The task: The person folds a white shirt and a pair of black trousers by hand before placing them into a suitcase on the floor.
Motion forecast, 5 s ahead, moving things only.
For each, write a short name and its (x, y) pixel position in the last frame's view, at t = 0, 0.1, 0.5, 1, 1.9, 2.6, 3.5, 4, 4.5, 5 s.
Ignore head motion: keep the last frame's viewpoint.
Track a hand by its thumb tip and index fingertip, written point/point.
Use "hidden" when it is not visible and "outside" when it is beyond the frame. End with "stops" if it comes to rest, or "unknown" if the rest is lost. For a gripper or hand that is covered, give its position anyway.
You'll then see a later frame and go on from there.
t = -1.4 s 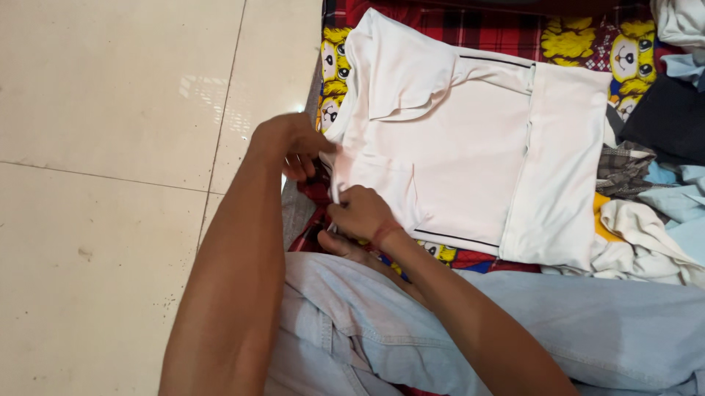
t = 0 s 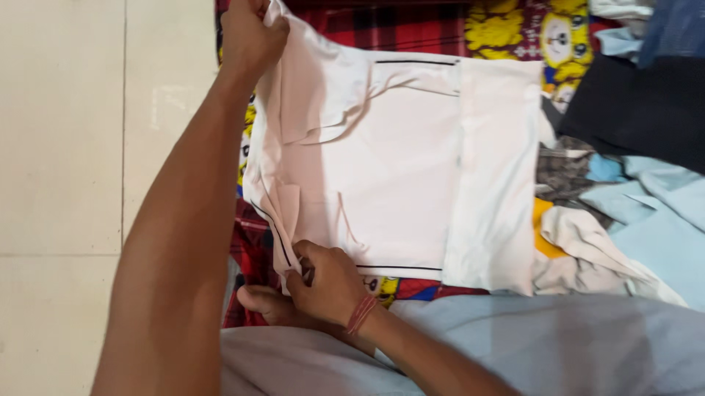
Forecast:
white Adidas shirt: (391, 165) (397, 171) (461, 190) (476, 189) (407, 281) (407, 201) (385, 220) stops
left hand: (280, 20)/(270, 15) (303, 15)/(289, 14) (497, 36)/(488, 6) (516, 88)/(541, 84) (268, 190)/(276, 168) (266, 196)/(277, 166) (277, 162)/(278, 166) (289, 191)/(275, 182) (280, 185)/(277, 179) (284, 188)/(280, 182)
right hand: (290, 269)/(295, 258) (309, 277)/(317, 270) (512, 302)/(518, 290) (512, 273)/(548, 256) (572, 207)/(560, 194) (555, 194)/(546, 173) (492, 176)/(490, 158) (484, 179)/(508, 152) (482, 180)/(507, 150) (481, 183)/(499, 159)

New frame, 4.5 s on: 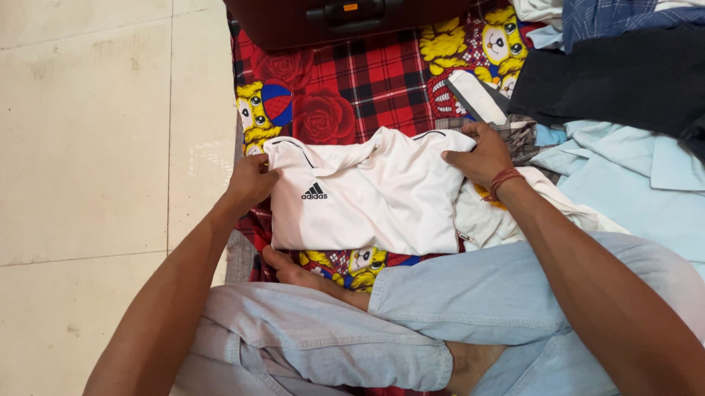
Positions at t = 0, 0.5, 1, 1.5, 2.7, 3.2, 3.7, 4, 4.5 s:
white Adidas shirt: (366, 195) (368, 195) (366, 196) (371, 199) (378, 192) (374, 192) (374, 177) (363, 84) (362, 169)
left hand: (279, 172)/(278, 168) (282, 173)/(280, 171) (288, 173)/(280, 165) (294, 174)/(292, 178) (297, 166)/(295, 157) (289, 170)/(289, 169) (275, 171)/(278, 167) (245, 145)/(246, 127) (273, 208)/(278, 194)
right hand: (445, 155)/(465, 131) (443, 157)/(459, 139) (443, 158)/(452, 147) (438, 163)/(450, 145) (450, 148)/(452, 135) (453, 149)/(453, 140) (459, 132)/(457, 125) (482, 112)/(486, 87) (469, 190)/(456, 181)

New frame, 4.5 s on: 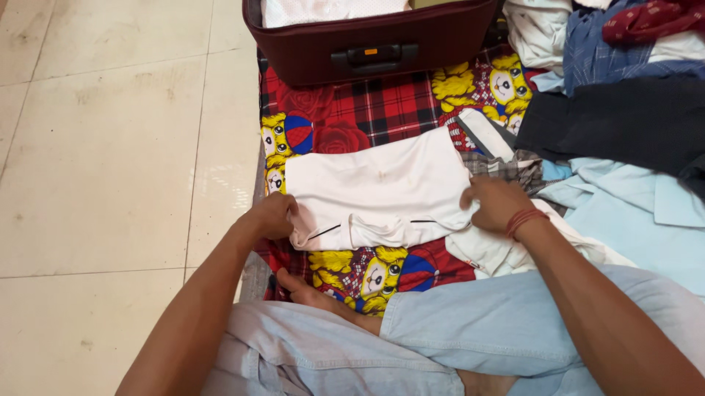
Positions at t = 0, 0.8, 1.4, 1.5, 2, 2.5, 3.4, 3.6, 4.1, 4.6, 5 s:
white Adidas shirt: (377, 192) (382, 190) (444, 172) (446, 178) (426, 181) (431, 188) (412, 162) (374, 66) outside stops
left hand: (288, 226)/(294, 212) (303, 201)/(292, 200) (449, 183)/(441, 161) (445, 192)/(431, 173) (411, 202)/(404, 205) (425, 189)/(429, 183) (364, 149)/(369, 150) (321, 57)/(311, 45) (317, 108)/(315, 121) (356, 212)/(348, 211) (343, 225)/(335, 217)
right hand: (480, 218)/(467, 209) (473, 189)/(478, 173) (507, 167)/(505, 160) (506, 165)/(505, 156) (461, 195)/(483, 171) (456, 192)/(475, 176) (427, 143)/(418, 147) (393, 31)/(384, 28) (371, 116)/(381, 106) (475, 212)/(473, 197) (513, 195)/(518, 175)

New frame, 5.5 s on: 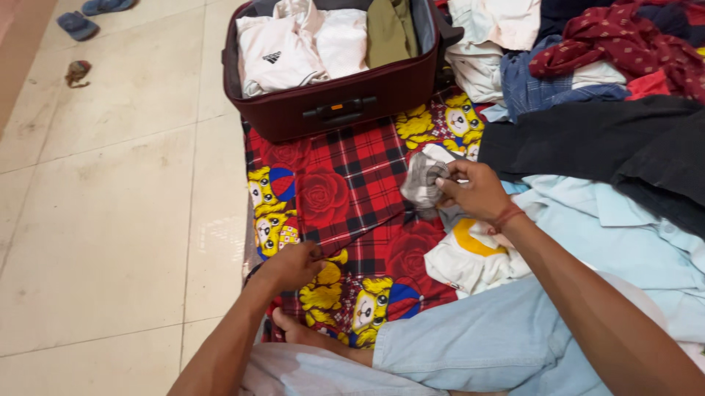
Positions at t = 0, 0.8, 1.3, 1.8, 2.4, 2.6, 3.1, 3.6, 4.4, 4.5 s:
black trousers: (617, 148) (617, 148) (648, 143) (527, 156) (428, 186) (427, 185) (423, 185) (425, 182) (384, 191) (385, 190)
grey checked garment: (425, 181) (478, 209) stops
left hand: (321, 267)/(315, 261) (335, 274)/(331, 258) (331, 274)/(324, 259) (360, 275)/(350, 229) (341, 270)/(337, 243) (329, 265)/(336, 242) (340, 269)/(339, 221) (361, 274)/(366, 239) (280, 218)/(256, 216) (296, 230)/(260, 218)
right hand: (440, 186)/(441, 182) (492, 190)/(506, 167) (601, 178)/(643, 149) (434, 224)/(416, 189) (430, 264)/(430, 247) (430, 267)/(429, 249) (395, 262)/(393, 243) (389, 279)/(377, 269) (407, 288)/(389, 262) (407, 267)/(394, 244)

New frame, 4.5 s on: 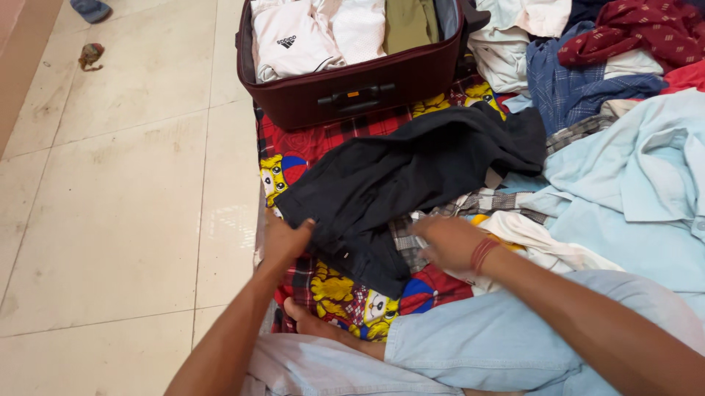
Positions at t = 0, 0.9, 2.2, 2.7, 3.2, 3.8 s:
black trousers: (402, 176) (442, 159) (432, 169) (408, 115) (361, 167) (375, 199)
left hand: (309, 216)/(272, 202) (321, 241)/(323, 233) (296, 216)/(295, 210) (229, 125)/(207, 114) (265, 281)/(265, 249) (244, 305)/(253, 281)
right hand: (422, 255)/(410, 232) (584, 101)/(596, 81) (562, 121)/(552, 109) (624, 66)/(604, 52) (643, 159)/(625, 146) (663, 176)/(652, 162)

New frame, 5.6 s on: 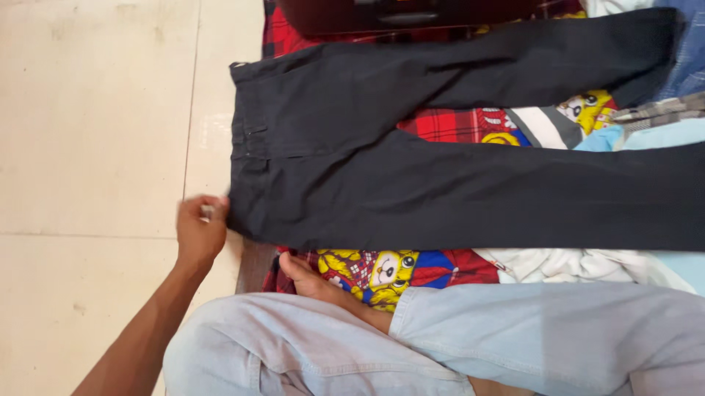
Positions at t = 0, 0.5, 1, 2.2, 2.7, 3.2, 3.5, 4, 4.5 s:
black trousers: (391, 154) (385, 154) (393, 147) (419, 146) (426, 157) (446, 142) (452, 101) (426, 98) (422, 77)
left hand: (224, 200)/(217, 212) (214, 188)/(204, 191) (259, 86)/(226, 91) (257, 91)/(223, 56) (252, 259)/(250, 226) (210, 189)/(205, 180) (145, 114)/(144, 113) (248, 55)/(220, 61) (187, 39)/(159, 32)

